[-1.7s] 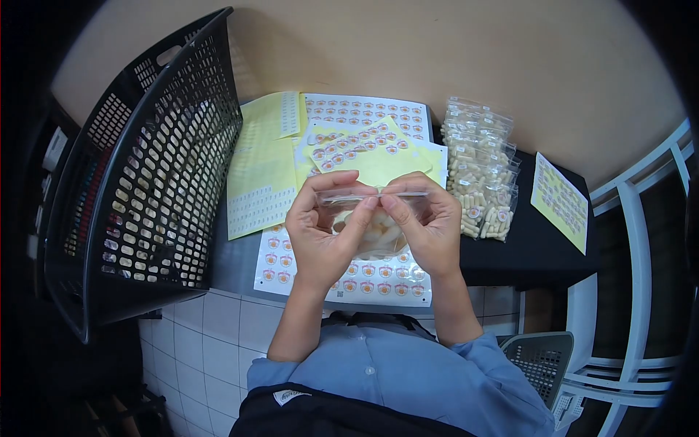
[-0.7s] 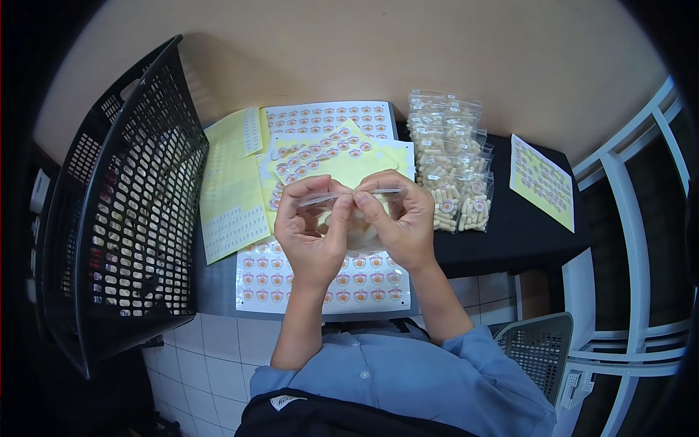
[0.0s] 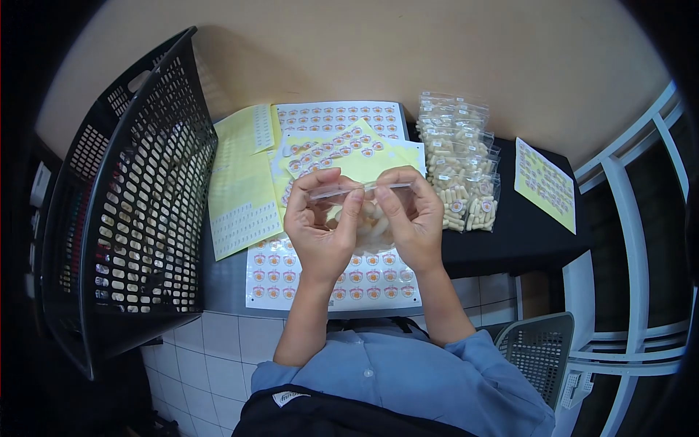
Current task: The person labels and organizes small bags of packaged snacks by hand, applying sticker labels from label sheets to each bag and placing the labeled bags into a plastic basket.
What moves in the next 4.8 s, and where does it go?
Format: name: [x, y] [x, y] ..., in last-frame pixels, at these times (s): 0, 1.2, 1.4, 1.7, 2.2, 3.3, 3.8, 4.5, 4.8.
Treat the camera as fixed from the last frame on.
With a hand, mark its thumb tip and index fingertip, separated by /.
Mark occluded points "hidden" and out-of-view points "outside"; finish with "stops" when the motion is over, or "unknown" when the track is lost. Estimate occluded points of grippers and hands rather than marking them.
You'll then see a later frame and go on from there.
clear zip bag of white snacks: [364, 217] [474, 238] [485, 252] [498, 271] [479, 273] [385, 279] [314, 297] [305, 228] [308, 223]
left hand: [358, 194]/[337, 175] [448, 203]/[438, 168] [472, 222]/[467, 189] [488, 244]/[489, 200] [470, 254]/[473, 216] [367, 276]/[351, 246] [285, 265]/[285, 274] [306, 183]/[315, 199] [310, 185]/[318, 199]
right hand: [375, 193]/[378, 184] [517, 226]/[509, 224] [505, 244]/[517, 238] [517, 262]/[538, 256] [488, 262]/[496, 255] [402, 283]/[425, 278] [380, 184]/[378, 186] [379, 146]/[379, 141] [378, 144]/[378, 141]

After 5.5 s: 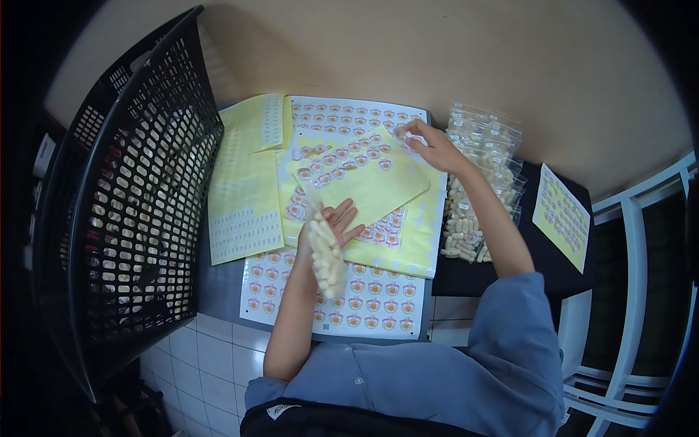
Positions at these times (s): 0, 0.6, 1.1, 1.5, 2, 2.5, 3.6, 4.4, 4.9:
clear zip bag of white snacks: [323, 249] [379, 230] [345, 231] [337, 226] [348, 232] [379, 246] [314, 305] [239, 316] [236, 310]
round logo sticker: [401, 133] [441, 188] [357, 253] [344, 246] [349, 257] [379, 263] [316, 323] [232, 325] [229, 316]
left hand: [316, 203]/[334, 215] [373, 258]/[365, 218] [354, 261]/[337, 216] [350, 259]/[330, 216] [355, 255]/[337, 220] [379, 266]/[363, 227] [316, 317]/[300, 284] [240, 328]/[235, 299] [236, 319]/[237, 296]
right hand: [407, 139]/[404, 127] [384, 251]/[440, 195] [371, 249]/[376, 241] [359, 244]/[365, 236] [365, 248]/[381, 230] [391, 245]/[430, 212] [332, 309]/[344, 263] [252, 219]/[249, 193] [251, 222]/[250, 205]

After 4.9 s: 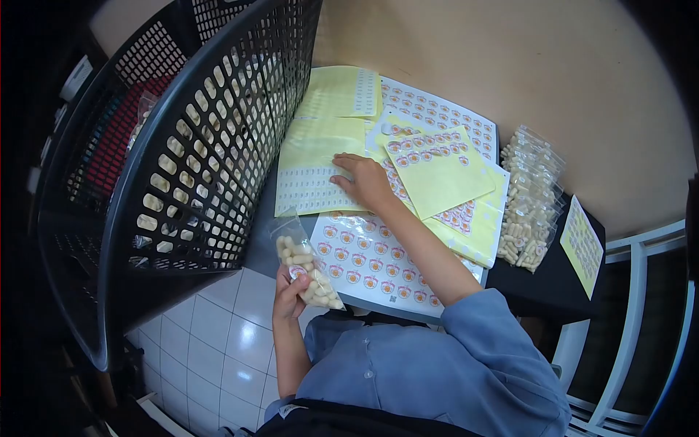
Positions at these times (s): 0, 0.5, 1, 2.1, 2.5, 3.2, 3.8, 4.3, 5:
clear zip bag of white snacks: [304, 268] [305, 266] [305, 263] [356, 203] [372, 204] [383, 199] [431, 212] [482, 230] [510, 245]
round logo sticker: [297, 273] [299, 271] [298, 269] hidden hidden hidden [452, 230] [501, 251] [527, 262]
small white label: hidden hidden [337, 170] [351, 204] [362, 210] [394, 200] [418, 193] [485, 213] [525, 228]
left hand: [305, 277]/[304, 254] [305, 274]/[301, 251] [305, 273]/[303, 249] [375, 232]/[335, 192] [393, 240]/[352, 192] [408, 240]/[368, 189] [449, 230]/[419, 181] [501, 237]/[484, 200] [534, 255]/[523, 225]
right hand: [336, 180]/[337, 163] [336, 179]/[338, 166] [335, 181]/[341, 171] [356, 210]/[358, 205] [371, 211]/[375, 205] [374, 209]/[406, 181] [454, 237]/[481, 192] [501, 257]/[533, 217] [525, 273]/[528, 256]

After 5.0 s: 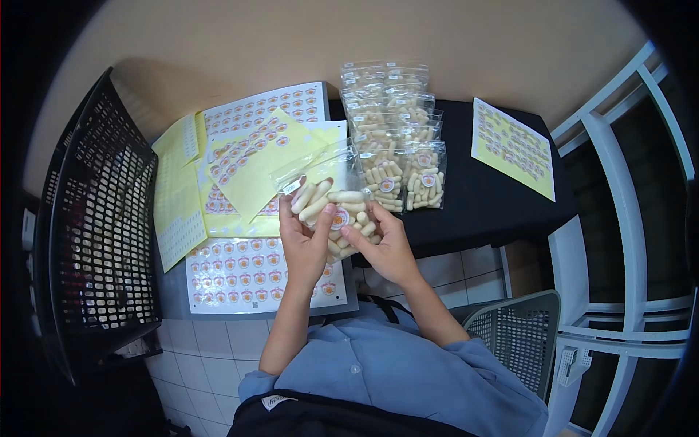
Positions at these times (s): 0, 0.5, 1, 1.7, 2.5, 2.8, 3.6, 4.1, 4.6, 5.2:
clear zip bag of white snacks: [330, 204] [503, 139] [461, 98] [438, 83] stops
round logo sticker: [339, 217] [507, 147] [460, 103] hidden hidden hidden hidden hidden hidden hidden
small white label: [292, 186] [495, 116] [453, 78] [431, 72] hidden hidden [431, 67] stops
clear zip bag of white snacks: [425, 184] [425, 184] [425, 184] [425, 184] [425, 184] [425, 184] [445, 195] [411, 199] [435, 271] [445, 419]
clear zip bag of white snacks: [383, 186] [383, 186] [383, 186] [383, 186] [383, 186] [383, 186] [383, 186] [386, 181] [421, 246] [442, 399]
left hand: [335, 206]/[305, 180] [258, 230]/[231, 210] [238, 241]/[218, 225] [202, 251]/[194, 242] outside [164, 385]/[200, 343] [374, 197]/[358, 159] [396, 196]/[376, 154] [434, 309]/[420, 249] [433, 430]/[451, 410]
right hand: [345, 231]/[350, 207] [498, 156]/[503, 147] [457, 111]/[463, 108] [437, 96]/[441, 89] [444, 96]/[461, 80] [459, 135]/[473, 125] [458, 177]/[457, 177] [426, 176]/[425, 175] [463, 258]/[464, 258] [427, 434]/[452, 421]

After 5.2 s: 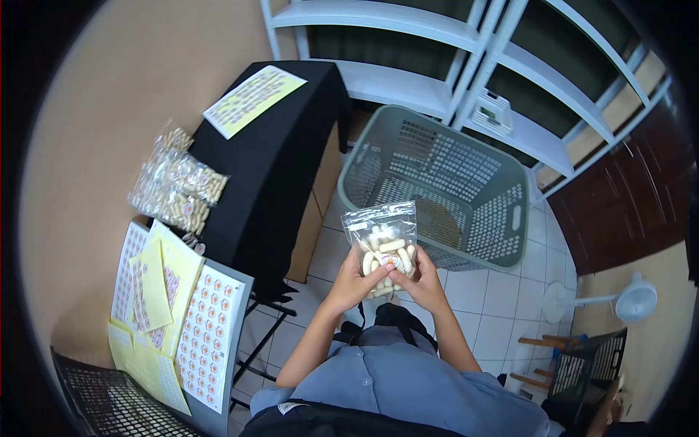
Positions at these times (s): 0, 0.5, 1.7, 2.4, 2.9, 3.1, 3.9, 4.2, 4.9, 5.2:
clear zip bag of white snacks: [386, 250] [462, 200] hidden hidden hidden hidden hidden hidden hidden hidden
clear zip bag of white snacks: [379, 247] [455, 199] hidden hidden hidden hidden hidden hidden hidden hidden
clear zip bag of white snacks: [204, 182] [204, 182] [206, 184] [424, 221] hidden hidden hidden hidden hidden hidden
clear zip bag of white snacks: [186, 212] [186, 212] [188, 215] [243, 132] [379, 185] hidden hidden hidden hidden hidden
clear zip bag of white snacks: hidden hidden hidden [178, 165] [178, 165] [178, 165] [184, 168] [199, 155] hidden hidden
clear zip bag of white snacks: hidden hidden hidden [164, 193] [164, 193] [164, 193] [173, 199] [201, 162] hidden hidden
clear zip bag of white snacks: hidden hidden hidden hidden hidden hidden [159, 163] [159, 163] [175, 158] [247, 125]
clear zip bag of white snacks: hidden hidden hidden hidden hidden hidden hidden [145, 183] [160, 173] [236, 126]
left hand: [388, 266]/[380, 240] [415, 233]/[389, 212] [165, 206]/[158, 203] [230, 131]/[226, 130] [373, 167]/[370, 157] [266, 127]/[259, 117] [171, 197]/[158, 195] [172, 149]/[192, 151] [161, 167]/[161, 169] [230, 129]/[230, 124]
right hand: [389, 274]/[399, 244] [464, 213]/[469, 207] [193, 172]/[200, 165] [434, 200]/[442, 199] [429, 140]/[437, 134] [345, 124]/[346, 116] [195, 173]/[196, 173] [220, 167]/[215, 157] [385, 165]/[403, 151] [262, 134]/[257, 113]

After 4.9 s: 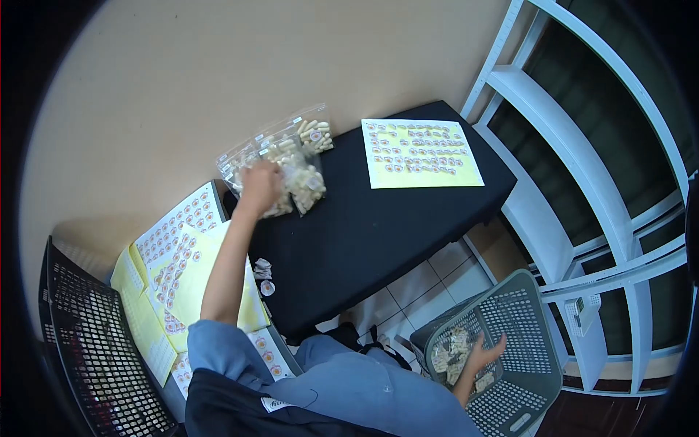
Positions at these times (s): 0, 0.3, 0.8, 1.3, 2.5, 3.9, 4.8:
clear zip bag of white snacks: [303, 182] [422, 280] [494, 343] hidden hidden hidden hidden
clear zip bag of white snacks: [274, 197] [412, 280] [489, 344] hidden hidden hidden hidden
clear zip bag of white snacks: hidden [250, 187] [250, 187] [258, 193] [308, 189] hidden hidden
clear zip bag of white snacks: hidden [285, 166] [285, 166] [285, 166] [341, 199] hidden hidden
left hand: [280, 176]/[277, 176] [400, 261]/[403, 253] [379, 201]/[373, 165] [264, 165]/[243, 150] [352, 202]/[349, 195] [297, 173]/[265, 171] [240, 167]/[231, 173]
right hand: [481, 335]/[503, 335] [426, 295]/[437, 251] [500, 349]/[506, 344] [483, 316]/[505, 314] [427, 268]/[452, 241] [389, 216]/[393, 199] [275, 131]/[271, 128]

